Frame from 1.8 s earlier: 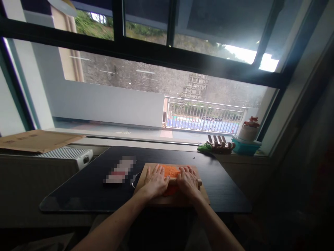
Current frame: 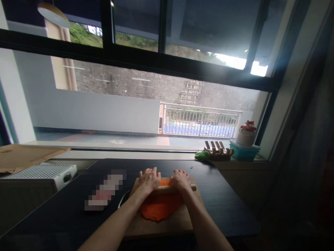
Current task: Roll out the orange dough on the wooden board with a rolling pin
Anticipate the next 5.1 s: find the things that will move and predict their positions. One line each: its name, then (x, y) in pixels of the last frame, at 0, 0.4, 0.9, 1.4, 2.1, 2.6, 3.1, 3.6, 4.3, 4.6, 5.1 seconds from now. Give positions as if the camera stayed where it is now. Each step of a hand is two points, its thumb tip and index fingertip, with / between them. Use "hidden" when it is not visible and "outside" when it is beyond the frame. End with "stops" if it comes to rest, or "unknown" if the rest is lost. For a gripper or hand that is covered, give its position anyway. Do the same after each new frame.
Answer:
left hand: (159, 173)/(156, 172) (160, 177)/(156, 175) (160, 179)/(156, 177) (160, 179)/(159, 179) (160, 184)/(159, 175) (159, 174)/(158, 175) (161, 183)/(159, 177) (161, 171)/(158, 174) (158, 177)/(158, 176) (158, 170)/(158, 172) (156, 178)/(157, 175)
right hand: (173, 177)/(174, 175) (172, 179)/(172, 179) (170, 180)/(171, 182) (168, 175)/(170, 181) (166, 182)/(169, 185) (169, 171)/(171, 178) (168, 180)/(171, 186) (169, 170)/(172, 178) (167, 177)/(172, 184) (168, 170)/(173, 178) (168, 179)/(172, 183)

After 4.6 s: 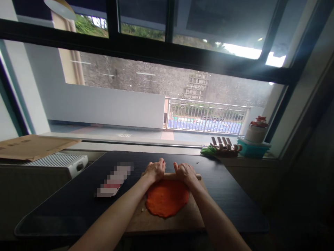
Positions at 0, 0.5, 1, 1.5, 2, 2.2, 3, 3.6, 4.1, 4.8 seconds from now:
wooden rolling pin: (174, 176) (174, 179) (174, 175) (174, 178) (173, 175) (174, 173) (172, 188) (181, 179) (175, 186) (176, 177)
left hand: (165, 163)/(164, 165) (162, 171)/(163, 168) (164, 163)/(164, 164) (162, 168)/(163, 167) (165, 164)/(164, 167) (165, 162)/(164, 165) (163, 183)/(163, 178) (178, 164)/(174, 160) (171, 177)/(170, 171) (173, 168)/(170, 163)
right hand: (174, 163)/(178, 172) (174, 172)/(178, 177) (175, 163)/(178, 171) (173, 169)/(177, 175) (174, 166)/(177, 173) (176, 164)/(178, 171) (184, 194)/(180, 196) (186, 178)/(187, 175) (181, 187)/(182, 181) (180, 169)/(181, 170)

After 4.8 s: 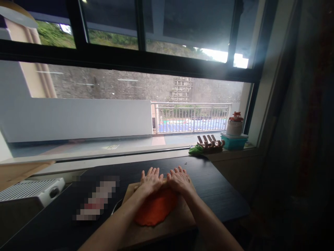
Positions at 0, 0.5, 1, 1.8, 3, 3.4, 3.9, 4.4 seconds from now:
wooden rolling pin: (165, 183) (166, 189) (166, 181) (166, 184) (165, 188) (165, 181) (165, 197) (162, 195)
left hand: (162, 174)/(159, 169) (162, 181)/(161, 176) (160, 172)/(157, 168) (162, 178)/(160, 172) (162, 185)/(162, 179) (161, 172)/(158, 169) (161, 192)/(159, 182) (156, 180)/(155, 172)
right hand: (168, 174)/(170, 174) (170, 181)/(172, 178) (166, 171)/(168, 174) (169, 177)/(169, 178) (169, 180)/(170, 177) (166, 171)/(168, 174) (170, 191)/(170, 184) (168, 171)/(165, 172)

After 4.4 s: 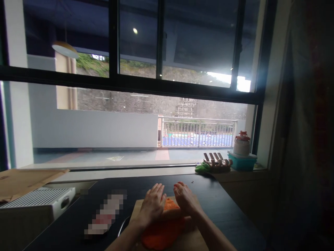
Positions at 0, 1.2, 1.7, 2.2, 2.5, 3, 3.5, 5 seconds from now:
wooden rolling pin: (170, 215) (171, 215) (171, 214) (174, 222) (172, 215) (173, 219) (172, 219) (170, 212)
left hand: (164, 197)/(164, 188) (168, 203)/(164, 196) (168, 205)/(164, 197) (166, 203)/(163, 193) (161, 197)/(159, 189) (163, 204)/(160, 195) (162, 202)/(159, 192) (162, 196)/(158, 189)
right hand: (176, 188)/(173, 190) (174, 197)/(176, 192) (176, 197)/(177, 193) (175, 205)/(177, 196) (171, 186)/(170, 182) (170, 199)/(170, 191) (173, 198)/(171, 192) (170, 195)/(170, 195)

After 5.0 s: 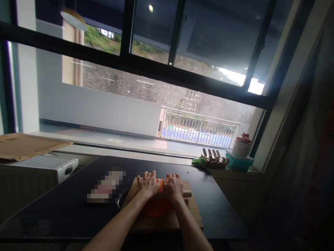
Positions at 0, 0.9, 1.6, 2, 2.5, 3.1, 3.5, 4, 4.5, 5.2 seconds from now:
wooden rolling pin: (164, 194) (166, 204) (164, 192) (164, 205) (168, 187) stops
left hand: (158, 178)/(155, 172) (158, 193)/(158, 183) (159, 175)/(157, 168) (140, 192)/(145, 186) (133, 185)/(135, 184) (136, 180)/(139, 180) (140, 177)/(141, 177) (141, 174)/(142, 175) (144, 172)/(146, 172) (147, 167)/(149, 169)
right hand: (166, 179)/(166, 179) (167, 195)/(167, 188) (167, 177)/(167, 174) (168, 205)/(165, 200) (178, 195)/(177, 193) stops

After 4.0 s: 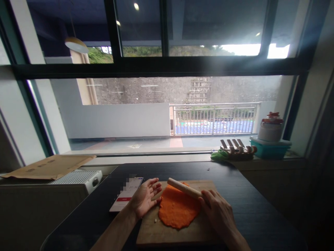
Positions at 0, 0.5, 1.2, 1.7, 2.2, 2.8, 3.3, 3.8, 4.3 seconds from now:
left hand: (156, 180)/(158, 179) (159, 177)/(161, 176) (161, 171)/(164, 173) (162, 173)/(165, 175) (161, 172)/(165, 172) (160, 167)/(165, 169) (172, 204)/(172, 195) (168, 208)/(171, 202) (157, 191)/(158, 196)

